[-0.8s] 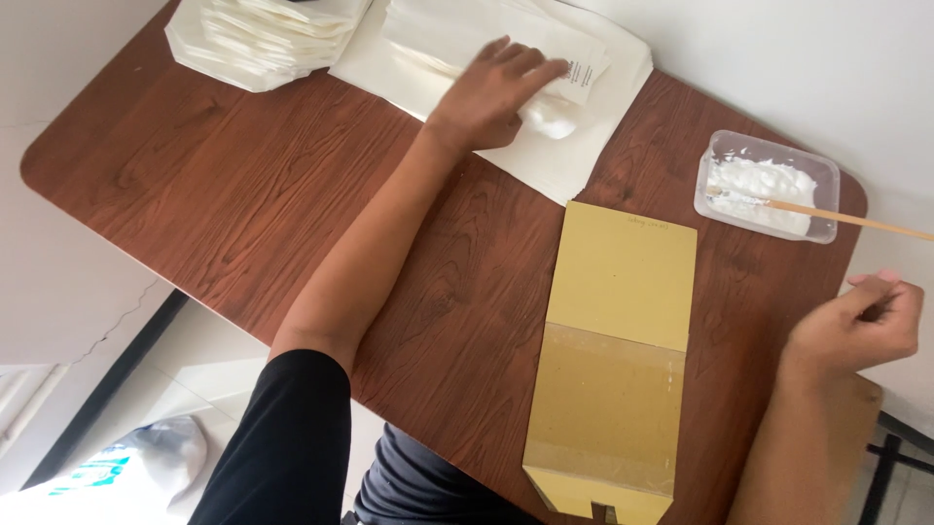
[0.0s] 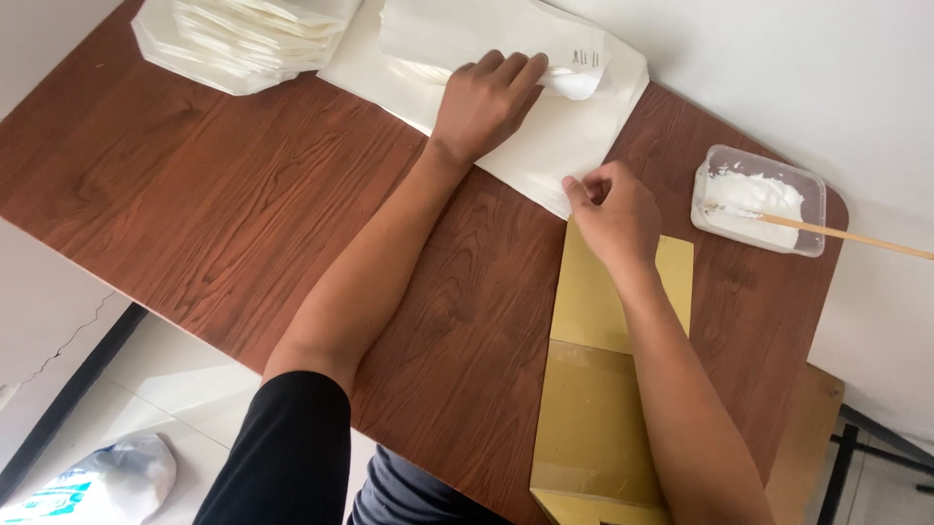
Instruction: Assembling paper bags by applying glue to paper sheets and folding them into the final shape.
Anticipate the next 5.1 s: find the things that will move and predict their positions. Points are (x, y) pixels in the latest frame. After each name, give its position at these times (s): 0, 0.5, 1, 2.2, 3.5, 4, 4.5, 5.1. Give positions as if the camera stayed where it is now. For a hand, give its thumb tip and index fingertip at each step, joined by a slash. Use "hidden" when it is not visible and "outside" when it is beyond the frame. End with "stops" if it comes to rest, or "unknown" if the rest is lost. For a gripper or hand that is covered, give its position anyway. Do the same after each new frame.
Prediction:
left hand: (532, 77)/(533, 67) (531, 81)/(531, 70) (509, 102)/(533, 81) (487, 80)/(523, 72) (489, 83)/(523, 75) stops
right hand: (571, 179)/(584, 189) (587, 166)/(593, 171) (591, 159)/(604, 201) (576, 168)/(589, 203) (567, 174)/(598, 143) (564, 163)/(611, 146) (565, 165)/(606, 146) (571, 156)/(600, 139)

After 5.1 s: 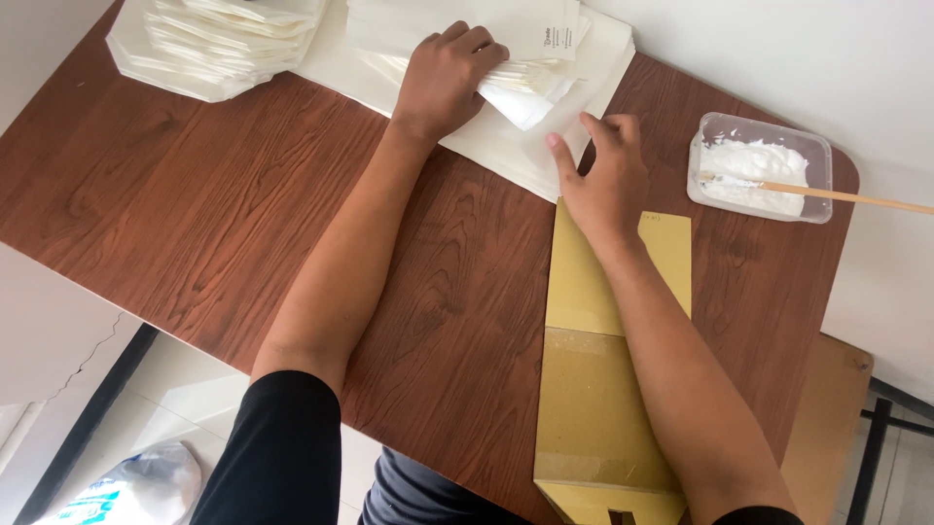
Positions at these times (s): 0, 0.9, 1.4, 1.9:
stack of folded white paper bags with printed logo: (464, 42) (463, 41) (466, 40) (464, 14)
large flat white paper sheet: (508, 137) (504, 126) (505, 127) (535, 95)
left hand: (471, 70)/(499, 57) (474, 71)/(499, 59) (471, 72)/(500, 59) (476, 52)/(500, 37)
right hand: (554, 137)/(584, 117) (573, 122)/(583, 123) (573, 124)/(584, 147) (678, 97)/(683, 99)

